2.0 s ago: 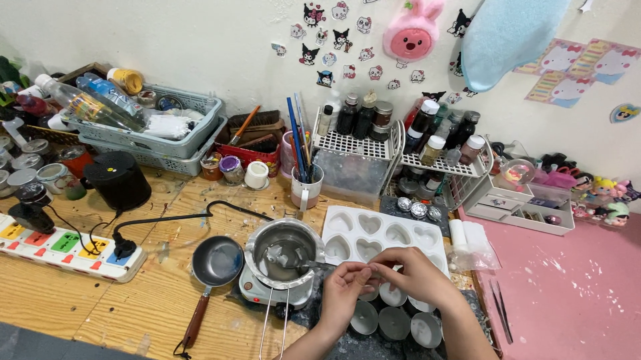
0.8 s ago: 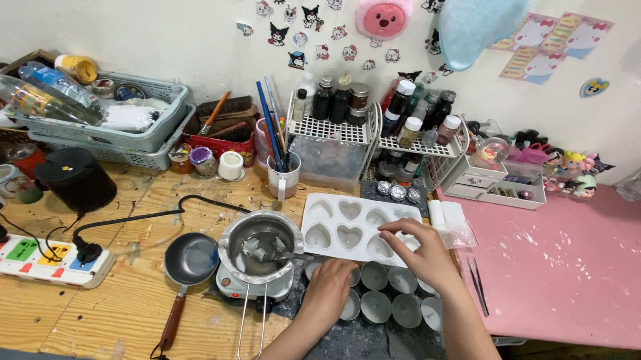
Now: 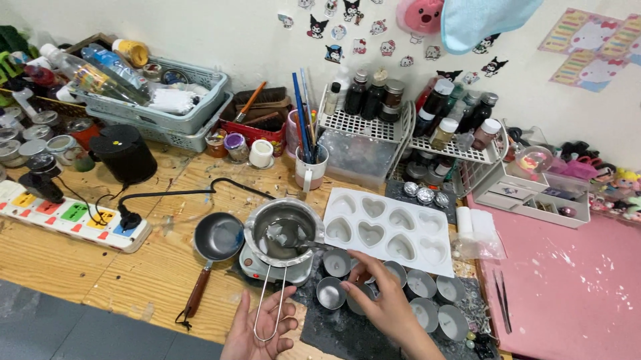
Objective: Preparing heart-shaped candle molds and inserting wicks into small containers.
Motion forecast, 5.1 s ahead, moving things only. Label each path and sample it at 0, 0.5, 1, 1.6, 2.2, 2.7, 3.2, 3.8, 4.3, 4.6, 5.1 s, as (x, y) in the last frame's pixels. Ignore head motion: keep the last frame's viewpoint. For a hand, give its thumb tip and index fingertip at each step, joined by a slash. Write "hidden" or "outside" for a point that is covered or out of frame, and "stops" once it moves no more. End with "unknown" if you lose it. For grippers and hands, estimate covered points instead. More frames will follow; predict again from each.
metal spoon: (312, 244) (295, 228) (298, 238) (295, 232) (293, 243) (292, 238) (288, 242) (298, 227) (287, 230) (300, 238) (301, 240)
left hand: (252, 290)/(295, 289) (273, 307)/(293, 309) (280, 305)/(300, 307) (288, 303)/(309, 300) (291, 305)/(311, 302) (288, 304)/(310, 301) (256, 289)/(290, 299) (252, 289)/(285, 298) (267, 294)/(294, 303) (280, 289)/(298, 298) (297, 286)/(302, 299)
right hand: (344, 285)/(348, 253) (311, 233)/(304, 225) (314, 249)/(311, 242) (313, 246)/(311, 240) (304, 245)/(300, 238) (299, 247)/(297, 240) (306, 251)/(299, 243) (313, 234)/(310, 229) (303, 235)/(300, 230) (308, 234)/(308, 231) (310, 243)/(309, 239)

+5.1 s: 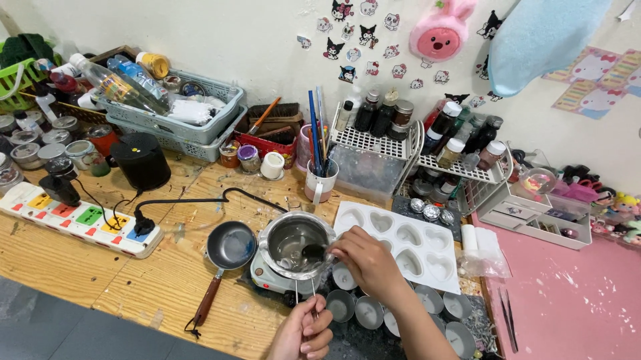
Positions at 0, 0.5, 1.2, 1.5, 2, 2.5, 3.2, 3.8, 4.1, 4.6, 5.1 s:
left hand: (312, 297)/(318, 310) (312, 300)/(318, 309) (312, 300)/(323, 309) (313, 299)/(323, 310) (313, 299)/(324, 310) (315, 300)/(328, 310) (312, 302)/(323, 310) (298, 304)/(314, 306) (289, 303)/(315, 305) (283, 316)/(314, 307) outside/(331, 314)
right hand: (331, 254)/(330, 250) (333, 252)/(332, 250) (331, 254)/(325, 252) (333, 248)/(329, 245) (337, 250)/(332, 249) (343, 240)/(339, 240) (336, 247)/(333, 245) (370, 259)/(371, 255) (367, 299)/(368, 291) (353, 292)/(354, 286) (410, 299)/(408, 291)

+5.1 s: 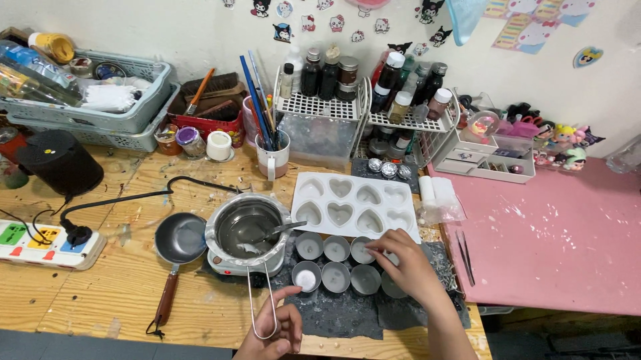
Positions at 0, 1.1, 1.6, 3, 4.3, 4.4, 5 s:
small round metal candle tin: (366, 279) (368, 276) (387, 257) (248, 242) stops
left hand: (286, 336)/(295, 287) (361, 326)/(348, 290) (363, 320)/(346, 286) (365, 330)/(359, 301) (319, 339)/(324, 317) (335, 333)/(338, 316) (386, 265)/(374, 242)
right hand: (369, 258)/(367, 250) (370, 294)/(375, 286) (393, 273)/(394, 270) (353, 231)/(347, 217) (347, 221)/(339, 207) (373, 214)/(367, 204) (384, 218)/(384, 207)

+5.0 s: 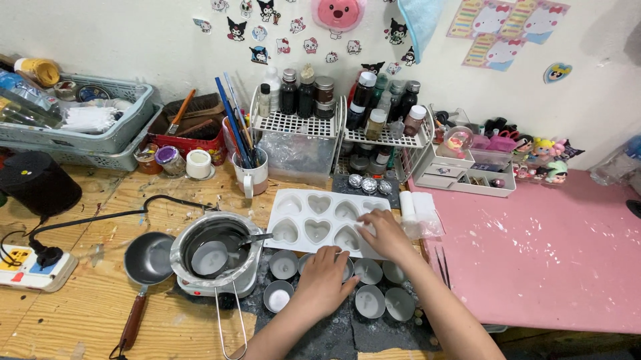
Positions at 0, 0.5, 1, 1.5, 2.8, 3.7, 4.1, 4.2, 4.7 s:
steel melting pot with wire handle: (216, 250) (216, 250) (216, 250) (217, 252) (214, 252) (225, 235) (212, 239) stops
translucent single heart mold: hidden hidden (349, 209) (349, 211) (348, 199) (352, 213) (349, 225) (349, 228) (349, 240)
left hand: (357, 280)/(347, 256) (365, 249)/(351, 223) (366, 253)/(352, 224) (368, 254)/(351, 224) (304, 249)/(313, 237) (245, 304)/(238, 333) (230, 312)/(222, 341) stops
right hand: (359, 231)/(360, 221) (346, 204)/(352, 196) (347, 201)/(353, 192) (347, 201)/(348, 192) (355, 191)/(357, 192) (361, 206)/(357, 207) (361, 221)/(356, 219) (362, 226)/(356, 224) (362, 240)/(356, 238)

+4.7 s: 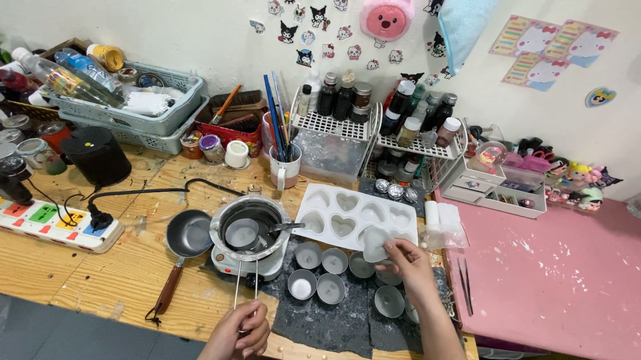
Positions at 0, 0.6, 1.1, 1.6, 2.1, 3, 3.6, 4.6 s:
translucent single heart mold: (376, 244) (374, 248) (374, 249) (372, 250) (371, 257) (367, 265) (369, 269) (372, 282)
left hand: (256, 298)/(246, 325) (251, 307)/(252, 335) (256, 302)/(251, 329) (285, 334)/(278, 333) (368, 251)/(367, 241) (372, 257)/(363, 253) (370, 259)/(365, 255) (377, 270)/(368, 270)
right hand: (389, 245)/(382, 243) (387, 248)/(381, 246) (387, 249)/(380, 246) (385, 251)/(379, 247) (383, 257)/(378, 250) (377, 260)/(373, 255) (374, 267)/(371, 263) (380, 269)/(378, 275)

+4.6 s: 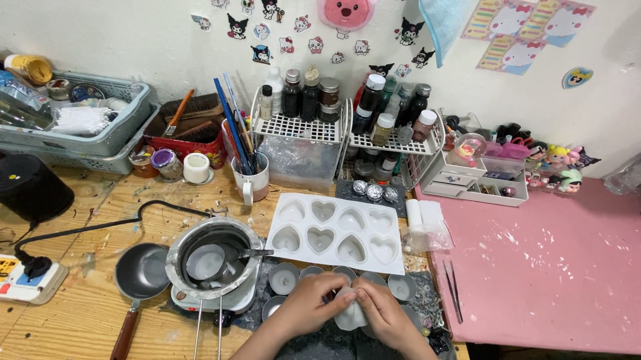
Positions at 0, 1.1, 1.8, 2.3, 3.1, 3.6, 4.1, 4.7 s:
translucent single heart mold: (350, 309) (347, 312) (350, 306) (352, 304) (355, 296) (353, 290) (353, 294) (345, 291)
left hand: (353, 298)/(344, 296) (347, 305)/(338, 304) (346, 297)/(332, 300) (346, 295)/(336, 298) (345, 286)/(338, 291) (340, 278)/(336, 287) (347, 286)/(343, 279) (345, 282)/(341, 278)
right hand: (358, 292)/(357, 297) (356, 293)/(356, 298) (360, 287)/(359, 292) (364, 285)/(361, 289) (372, 276)/(368, 280) (375, 273)/(372, 276) (367, 278)/(366, 281) (357, 285)/(354, 283)

